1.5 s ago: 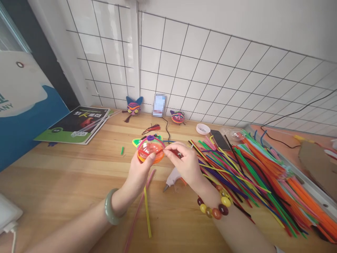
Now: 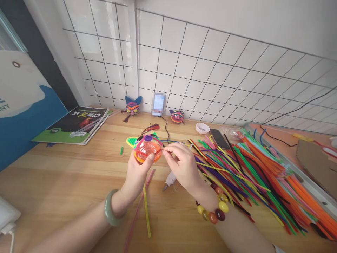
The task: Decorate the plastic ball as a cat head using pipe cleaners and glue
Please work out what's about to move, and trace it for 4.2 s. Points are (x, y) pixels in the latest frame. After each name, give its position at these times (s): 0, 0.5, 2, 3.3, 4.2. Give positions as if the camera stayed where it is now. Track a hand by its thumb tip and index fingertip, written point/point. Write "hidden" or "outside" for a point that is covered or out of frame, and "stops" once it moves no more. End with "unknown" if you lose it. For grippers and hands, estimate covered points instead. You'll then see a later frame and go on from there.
red pipe cleaner: (161, 150) (160, 150) (167, 172) (166, 171) (163, 173)

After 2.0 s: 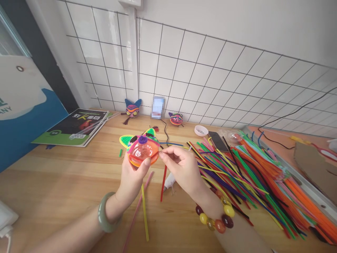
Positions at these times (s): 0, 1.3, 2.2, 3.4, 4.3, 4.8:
red pipe cleaner: (165, 174) (164, 173) (161, 175) (160, 177) (156, 177) (153, 177)

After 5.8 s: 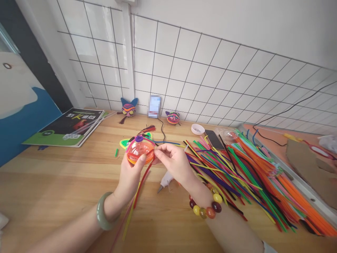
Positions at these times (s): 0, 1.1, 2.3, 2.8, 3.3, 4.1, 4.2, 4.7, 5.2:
red pipe cleaner: (144, 177) (144, 175) (151, 157) (151, 156) (154, 169) (158, 163) (154, 156) (167, 171) (170, 171)
left hand: (144, 154)/(143, 146) (146, 154)/(144, 146) (141, 158)/(147, 147) (148, 157)/(139, 146) (137, 160)/(144, 147) (137, 159)/(145, 147) (139, 159)/(145, 147) (140, 157)/(149, 145) (142, 156)/(151, 144)
right hand: (154, 149)/(154, 154) (154, 150)/(154, 153) (153, 154)/(160, 154) (154, 150)/(156, 152) (150, 157)/(157, 161) (156, 158)/(152, 157) (157, 158)/(152, 157) (165, 157)/(153, 157) (165, 156)/(156, 155)

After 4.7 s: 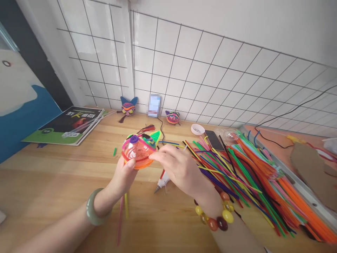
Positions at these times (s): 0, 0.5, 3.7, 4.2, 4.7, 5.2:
red pipe cleaner: (163, 172) (167, 173) (158, 171) (159, 169) (157, 167) (153, 167)
right hand: (162, 158)/(149, 158) (162, 157)/(153, 155) (154, 153)/(154, 158) (155, 151)/(153, 153) (153, 149)/(155, 151) (152, 151)/(153, 143)

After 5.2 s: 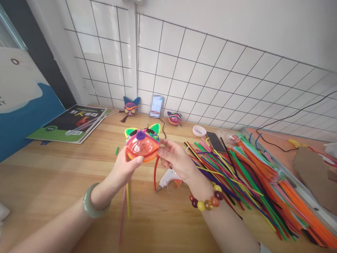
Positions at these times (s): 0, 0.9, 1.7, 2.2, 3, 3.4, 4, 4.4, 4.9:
plastic ball cat head with green ears: (143, 144) (147, 140) (146, 141) (144, 142) (141, 140) (134, 139) (144, 143) (148, 146) (153, 151)
red pipe cleaner: (156, 166) (157, 163) (156, 164) (156, 169) (143, 187) (136, 180) (150, 185) (160, 181) (166, 189)
white hot glue gun: (170, 176) (170, 176) (170, 176) (170, 176) (170, 176) (175, 177) (192, 165) (198, 164) (190, 175)
left hand: (143, 156)/(146, 141) (143, 149)/(147, 137) (144, 150)/(139, 127) (147, 152)/(139, 132) (138, 145)/(134, 128) (122, 140)/(137, 132) (135, 147)/(140, 133) (147, 152)/(144, 134) (157, 161)/(149, 139)
right hand: (156, 150)/(156, 142) (156, 148)/(157, 142) (152, 150)/(156, 144) (150, 152)/(153, 146) (145, 183)/(139, 166) (179, 169)/(182, 175) (190, 167)/(188, 169) (188, 176)/(188, 169) (180, 190)/(173, 181)

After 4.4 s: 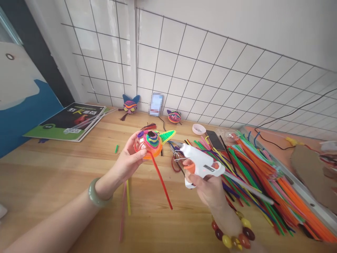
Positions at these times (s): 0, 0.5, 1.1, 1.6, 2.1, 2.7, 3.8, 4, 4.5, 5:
plastic ball cat head with green ears: (148, 143) (153, 148) stops
red pipe cleaner: (161, 178) (167, 186) (164, 183) (164, 180) (164, 182) (164, 182) (162, 180) (164, 182) (163, 183) (163, 180)
white hot glue gun: (199, 161) (191, 172) (195, 169) (186, 182) stops
left hand: (147, 149)/(144, 132) (158, 159)/(150, 137) (149, 152)/(145, 134) (151, 156)/(146, 135) stops
right hand: (188, 173)/(189, 166) (181, 186)/(174, 178) (186, 179)/(179, 174) (178, 189)/(178, 188) (177, 188)/(177, 186) (178, 188)/(176, 185) (176, 190)/(174, 182) (176, 189)/(173, 179) (176, 190)/(174, 185) (176, 188)/(174, 180)

